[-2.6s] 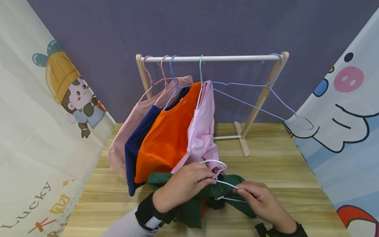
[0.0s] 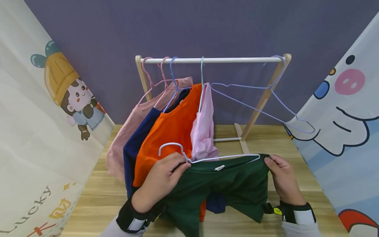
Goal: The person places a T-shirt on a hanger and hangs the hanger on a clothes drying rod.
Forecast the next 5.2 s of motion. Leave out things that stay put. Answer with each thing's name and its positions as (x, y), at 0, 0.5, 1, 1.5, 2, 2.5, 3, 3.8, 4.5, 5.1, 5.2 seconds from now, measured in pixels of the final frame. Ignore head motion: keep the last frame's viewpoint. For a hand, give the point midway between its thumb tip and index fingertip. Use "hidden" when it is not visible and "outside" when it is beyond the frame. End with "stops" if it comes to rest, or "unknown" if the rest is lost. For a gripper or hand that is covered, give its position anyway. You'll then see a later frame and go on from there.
dark green T-shirt: (207, 186) (207, 190) (207, 197) (207, 195) (207, 191) (208, 188) (210, 198) (215, 203) (225, 195) (246, 167) (243, 164)
white wire hanger: (192, 161) (199, 168) (213, 174) (220, 169) (229, 161) (225, 156) (236, 170) (245, 180) (265, 165) (287, 130) (279, 126)
light pink shirt on teal hanger: (203, 127) (203, 127) (203, 127) (203, 127) (203, 127) (203, 127) (203, 127) (202, 131) (194, 128) (186, 128) (185, 128)
left hand: (192, 168) (200, 173) (211, 180) (205, 175) (190, 171) (183, 167) (194, 173) (190, 143) (170, 131) (170, 135) (172, 136)
right hand: (267, 160) (254, 157) (221, 179) (231, 172) (248, 164) (269, 167) (268, 182) (276, 200) (295, 188) (308, 166) (301, 161)

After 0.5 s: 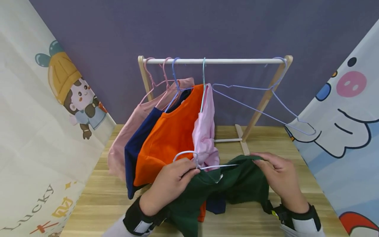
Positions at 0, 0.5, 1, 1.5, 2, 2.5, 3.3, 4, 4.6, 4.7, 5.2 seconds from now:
dark green T-shirt: (207, 190) (207, 197) (207, 195) (208, 191) (209, 188) (210, 198) (215, 203) (225, 196) (247, 168) (244, 165) (239, 144)
white wire hanger: (200, 168) (213, 174) (221, 169) (230, 161) (225, 156) (237, 170) (245, 181) (266, 166) (288, 132) (280, 127) (269, 93)
light pink shirt on teal hanger: (205, 129) (205, 129) (205, 129) (205, 129) (205, 129) (205, 129) (203, 131) (195, 128) (187, 128) (186, 128) (185, 135)
left hand: (201, 173) (212, 180) (205, 175) (191, 171) (184, 166) (194, 173) (191, 143) (171, 131) (171, 135) (173, 136) (179, 140)
right hand: (255, 158) (221, 179) (232, 172) (248, 164) (270, 167) (269, 183) (277, 201) (295, 189) (309, 167) (302, 162) (282, 133)

